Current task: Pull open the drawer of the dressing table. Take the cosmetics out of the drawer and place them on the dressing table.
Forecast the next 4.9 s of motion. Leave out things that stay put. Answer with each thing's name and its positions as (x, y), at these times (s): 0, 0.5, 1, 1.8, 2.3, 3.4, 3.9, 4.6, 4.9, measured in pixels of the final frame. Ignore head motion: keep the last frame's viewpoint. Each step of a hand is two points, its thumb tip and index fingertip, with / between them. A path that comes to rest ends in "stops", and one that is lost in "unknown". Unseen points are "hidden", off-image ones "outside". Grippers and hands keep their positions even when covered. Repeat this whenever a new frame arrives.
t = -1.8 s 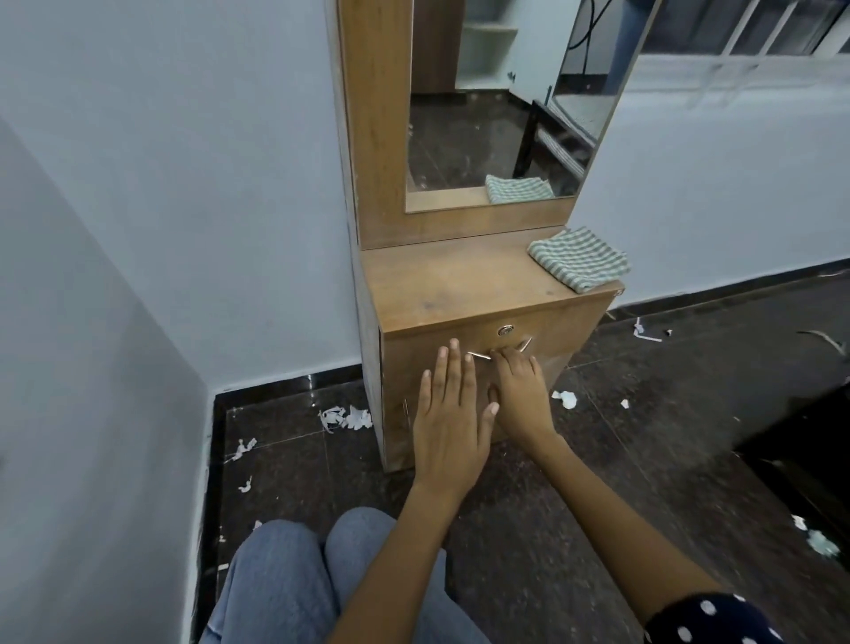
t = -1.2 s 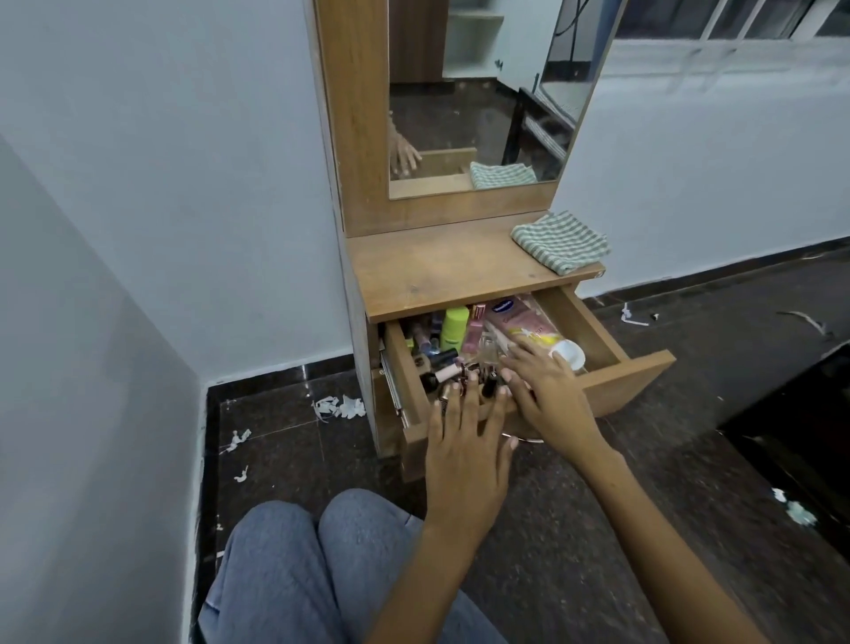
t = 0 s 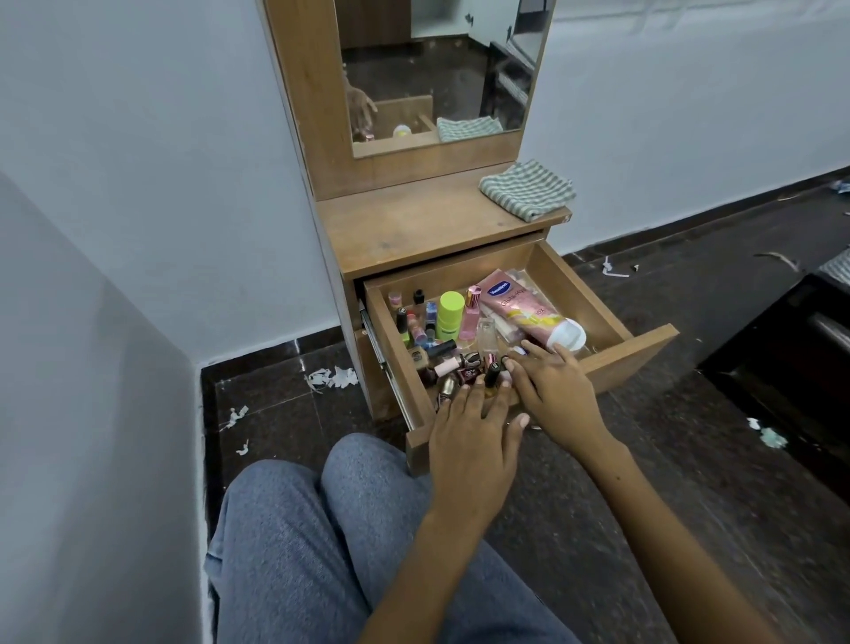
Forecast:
pink perfume bottle: (470, 316) (470, 316) (476, 307) (376, 216) (352, 192) stops
lime green roll-on bottle: (450, 315) (450, 315) (450, 315) (450, 315) (450, 307) (391, 196) (376, 175) stops
green nail polish with black cap: (402, 329) (402, 329) (402, 329) (402, 329) (402, 329) (402, 329) (402, 329) (406, 320) (407, 245)
left hand: (519, 411)/(504, 385) (463, 336)/(458, 326) (445, 319)/(440, 302) (397, 221)/(377, 205) (372, 196)/(349, 183) (385, 292)/(369, 262) (380, 291)/(371, 258) (379, 289)/(369, 246) (380, 286)/(371, 248)
right hand: (516, 363)/(506, 368) (492, 321)/(492, 297) (475, 321)/(479, 303) (426, 258)/(427, 213) (444, 298)/(455, 285) (384, 208)/(399, 193) (414, 238)/(416, 220) (405, 315)/(398, 304) (411, 234)/(414, 212)

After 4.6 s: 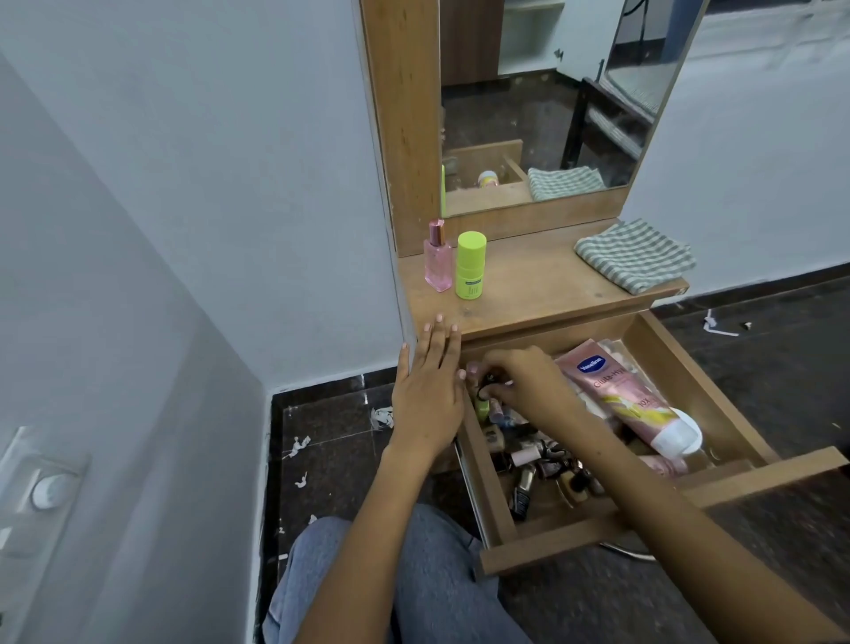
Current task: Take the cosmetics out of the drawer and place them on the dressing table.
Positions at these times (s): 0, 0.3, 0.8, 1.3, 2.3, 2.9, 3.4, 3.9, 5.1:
green nail polish with black cap: (483, 398) (495, 324) (471, 299) (467, 290) stops
yellow lip balm with pink top: (473, 372) (473, 372) (473, 372) (473, 372) (495, 354) (491, 288) stops
pink lip balm with red base: (491, 401) (491, 401) (491, 401) (491, 401) (491, 401) (491, 401) (491, 401) (484, 395) (426, 310)
left hand: (457, 363)/(451, 316) (460, 365)/(453, 318) (462, 363)/(452, 317) (461, 365)/(453, 319) (458, 365)/(451, 315) (458, 363)/(451, 315) (458, 364)/(451, 316) (458, 365)/(451, 316) (450, 325)/(432, 308)
right hand: (482, 392)/(476, 379) (500, 312)/(505, 288) (465, 295)/(480, 267) (472, 310)/(488, 293) (494, 350)/(505, 342) (489, 278)/(495, 265) (511, 336)/(518, 320) (479, 383)/(496, 390) (504, 387)/(501, 381)

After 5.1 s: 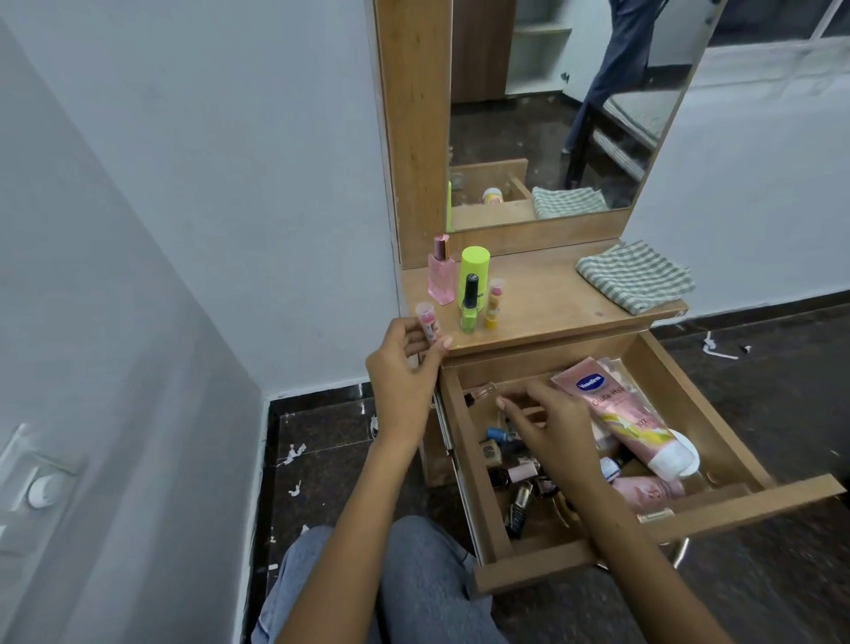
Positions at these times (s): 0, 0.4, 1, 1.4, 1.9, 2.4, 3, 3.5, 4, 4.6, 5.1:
pink lip balm with red base: (429, 324) (444, 308) (449, 301) stops
peach lip gloss with black cap: (478, 394) (478, 394) (478, 394) (475, 384) (489, 357) (437, 328) stops
small blue spray bottle: (511, 402) (511, 402) (511, 402) (511, 402) (511, 402) (511, 402) (511, 402) (520, 385) (489, 315) stops
left hand: (452, 339)/(434, 321) (458, 326)/(447, 307) (457, 403)/(451, 384) (457, 409)/(456, 393) (489, 381)/(474, 350) (452, 334)/(434, 329) (467, 374)/(451, 352) (483, 392)/(484, 356) (485, 398)/(471, 357) (477, 391)/(471, 355) (477, 384)/(476, 337)
right hand: (502, 403)/(500, 396) (499, 405)/(497, 403) (521, 395)/(518, 387) (482, 405)/(473, 394) (488, 367)/(487, 346) (511, 385)/(508, 373) (541, 403)/(513, 389) (515, 396)/(512, 387) (483, 319)/(494, 302) (510, 373)/(514, 364) (523, 441)/(510, 428)

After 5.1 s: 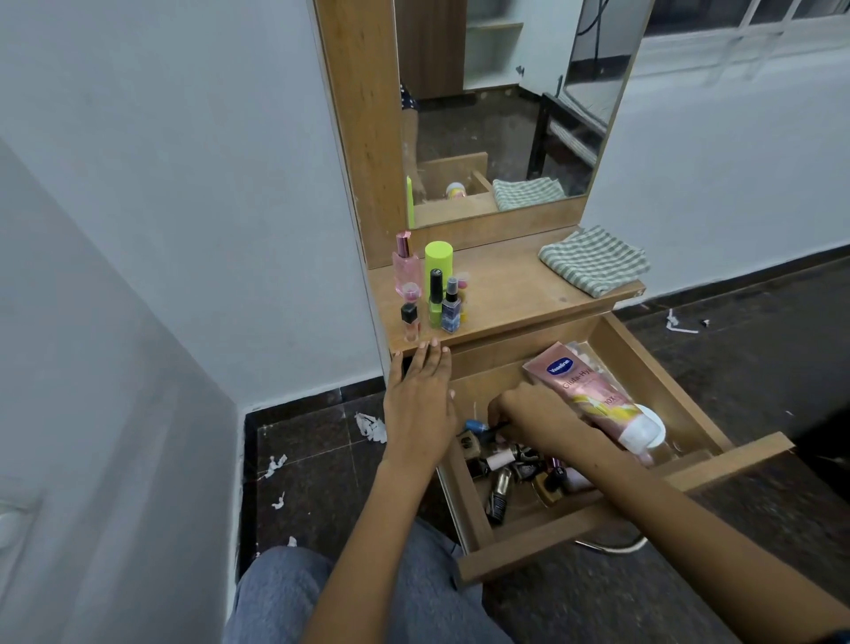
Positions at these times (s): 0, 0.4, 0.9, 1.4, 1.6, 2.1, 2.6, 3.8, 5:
beige nail polish with black cap: (475, 442) (493, 365) (476, 298) stops
blue and lilac lip balm: (477, 426) (477, 426) (477, 426) (477, 426) (487, 405) (484, 336) (430, 312) stops
dark nail polish with white cap: (493, 462) (493, 462) (493, 462) (493, 462) (493, 462) (493, 462) (493, 462) (495, 461) (371, 297)
left hand: (449, 378)/(445, 332) (449, 376)/(446, 331) (448, 372)/(448, 325) (448, 373)/(449, 327) (449, 371)/(450, 325) (448, 387)/(444, 343) (452, 393)/(432, 347) (473, 425)/(484, 417) (385, 312)/(373, 296)
right hand: (499, 430)/(486, 418) (505, 348)/(499, 338) (479, 299)/(476, 273) (508, 382)/(502, 366) (488, 400)/(489, 385) (467, 353)/(480, 333) (424, 323)/(436, 310) (503, 462)/(490, 440) (489, 416)/(481, 409)

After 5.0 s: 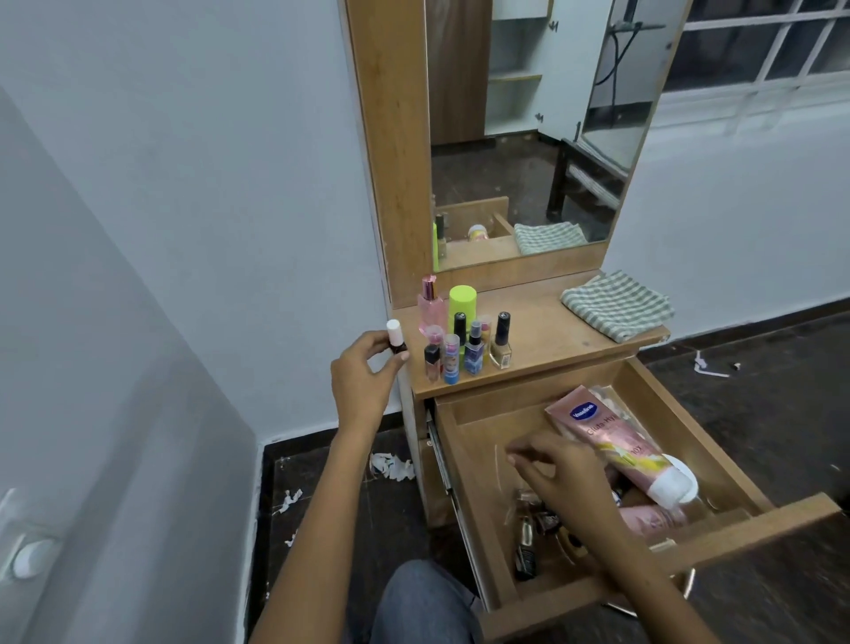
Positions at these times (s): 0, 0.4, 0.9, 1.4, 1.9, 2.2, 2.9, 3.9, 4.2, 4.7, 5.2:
dark nail polish with white cap: (397, 339) (422, 332) stops
gold nail polish with wide dark cap: (526, 548) (526, 548) (526, 548) (521, 547) (560, 362) (535, 347) (515, 324) stops
rose nail polish with wide dark cap: (525, 502) (525, 502) (525, 502) (525, 502) (525, 502) (525, 502) (525, 502) (545, 346) (526, 337) (518, 335) (518, 335)
left hand: (409, 353)/(398, 336) (421, 351)/(418, 327) (451, 448)/(454, 432) (474, 468)/(486, 444) (492, 441)/(498, 380) (494, 425)/(495, 365) (496, 422)/(497, 364) (502, 419)/(500, 361) (504, 420)/(500, 361) (504, 421)/(502, 362) (512, 414)/(505, 361)
right hand: (511, 462)/(503, 454) (504, 463)/(498, 459) (538, 504)/(516, 482) (514, 519)/(503, 516) (540, 370)/(548, 359) (521, 357)/(532, 342) (545, 474)/(524, 460) (530, 353)/(546, 329) (513, 348)/(527, 329) (579, 415)/(584, 393) (581, 449)/(599, 405)

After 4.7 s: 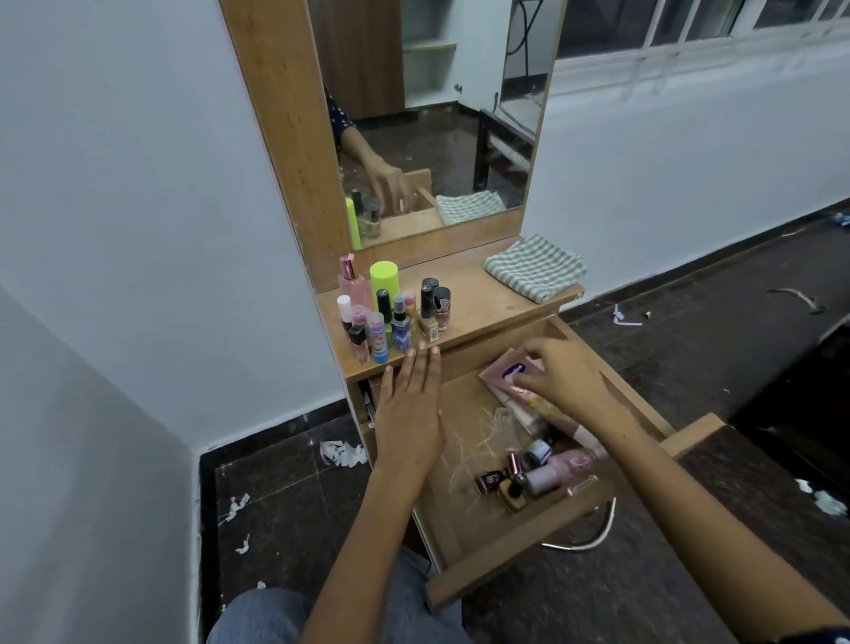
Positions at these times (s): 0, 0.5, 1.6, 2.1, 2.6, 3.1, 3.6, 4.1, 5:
pink Vaseline lotion tube: (542, 397) (531, 395) (511, 391) (432, 398) (268, 301) (296, 239) (322, 233) stops
left hand: (438, 392)/(429, 334) (445, 384)/(433, 333) (465, 406)/(451, 379) (427, 393)/(404, 360) (295, 309)/(256, 295) (308, 247)/(276, 242) (329, 244)/(300, 235) (381, 346)/(373, 330) (477, 393)/(453, 354)
right hand: (509, 376)/(512, 355) (514, 407)/(527, 364) (496, 420)/(509, 369) (451, 407)/(434, 359) (416, 377)/(415, 355) (447, 388)/(444, 378) (457, 389)/(452, 380) (519, 382)/(523, 363) (483, 401)/(531, 357)

